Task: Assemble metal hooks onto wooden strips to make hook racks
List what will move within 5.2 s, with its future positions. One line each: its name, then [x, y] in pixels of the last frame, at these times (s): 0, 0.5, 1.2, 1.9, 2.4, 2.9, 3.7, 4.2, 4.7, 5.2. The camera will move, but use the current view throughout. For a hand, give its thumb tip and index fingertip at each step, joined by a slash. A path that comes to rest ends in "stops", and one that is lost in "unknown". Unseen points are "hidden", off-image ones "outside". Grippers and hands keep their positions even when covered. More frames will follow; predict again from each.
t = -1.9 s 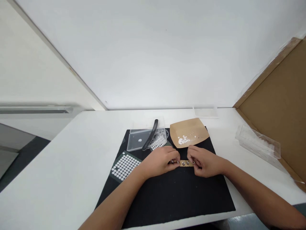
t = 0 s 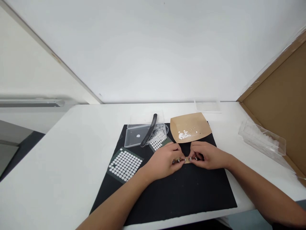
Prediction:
left hand: [184, 160]/[184, 162] [180, 165]/[182, 161] [176, 164]/[173, 161] [172, 159]/[174, 162] [175, 163]/[173, 162] [174, 162]/[176, 163] [172, 162]/[175, 164] [169, 160]/[173, 163] stops
right hand: [193, 161]/[192, 161] [193, 161]/[192, 161] [193, 166]/[189, 159] stops

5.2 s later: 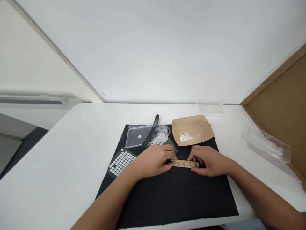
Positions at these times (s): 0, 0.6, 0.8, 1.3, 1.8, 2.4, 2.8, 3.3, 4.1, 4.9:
left hand: [171, 162]/[174, 163] [174, 164]/[173, 162] [175, 164]/[174, 160] [176, 161]/[176, 161] [176, 157]/[175, 159] [177, 157]/[176, 158] [175, 157]/[174, 159] [176, 161]/[175, 161] [173, 160]/[175, 161] [182, 162]/[180, 162]

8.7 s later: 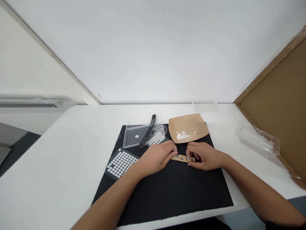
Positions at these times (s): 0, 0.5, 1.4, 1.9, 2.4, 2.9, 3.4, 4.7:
small shiny metal hook: [177, 155] [181, 149] [185, 155] [197, 140] [196, 143] [194, 142] [193, 143] [189, 152]
left hand: [176, 152]/[175, 155] [176, 147]/[177, 150] [183, 154]/[182, 159] [178, 150]/[176, 155] [173, 146]/[171, 155] [172, 138]/[173, 140] [179, 132]/[176, 136] [186, 154]/[189, 151]
right hand: [190, 165]/[190, 159] [191, 163]/[195, 156] [187, 155]/[189, 156] [198, 140]/[196, 142] [197, 143]/[195, 144] [195, 144]/[194, 144] [193, 142]/[194, 143] [189, 152]/[192, 152]

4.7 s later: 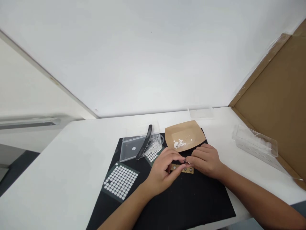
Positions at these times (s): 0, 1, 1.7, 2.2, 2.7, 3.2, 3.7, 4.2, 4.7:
small shiny metal hook: [185, 162] [185, 169] [186, 173] [187, 174] [188, 174] [190, 173] [211, 149] [207, 151] [203, 149]
left hand: [183, 165]/[185, 161] [183, 168]/[185, 170] [185, 169]/[184, 176] [186, 169]/[184, 176] [177, 161]/[174, 170] [170, 152]/[169, 165] [176, 160]/[168, 182] [185, 167]/[182, 172] [167, 153]/[177, 143]
right hand: [186, 162]/[189, 162] [183, 170]/[189, 169] [184, 169]/[187, 169] [186, 168]/[188, 171] [187, 166]/[189, 170] [189, 165]/[190, 168] [210, 148]/[199, 146] [205, 151]/[195, 147] [201, 149]/[193, 147]

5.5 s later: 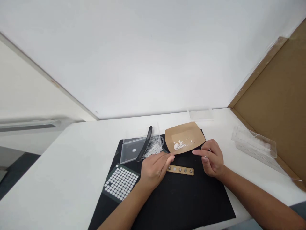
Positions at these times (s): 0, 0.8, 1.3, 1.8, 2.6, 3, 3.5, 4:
small shiny metal hook: [205, 157] [197, 151] [193, 152] [187, 157] hidden hidden hidden hidden
left hand: [171, 157]/[175, 157] [167, 149]/[168, 150] [169, 148]/[176, 142] [181, 165]/[181, 155] [184, 169]/[186, 165] [184, 169]/[188, 165] [176, 167]/[177, 165] [177, 168]/[175, 168]
right hand: [204, 156]/[193, 152] [198, 149]/[193, 145] [196, 150]/[190, 146] [190, 155]/[183, 152] [186, 163]/[184, 163] [183, 167]/[181, 166] [182, 181]/[181, 165] [182, 177]/[182, 168]

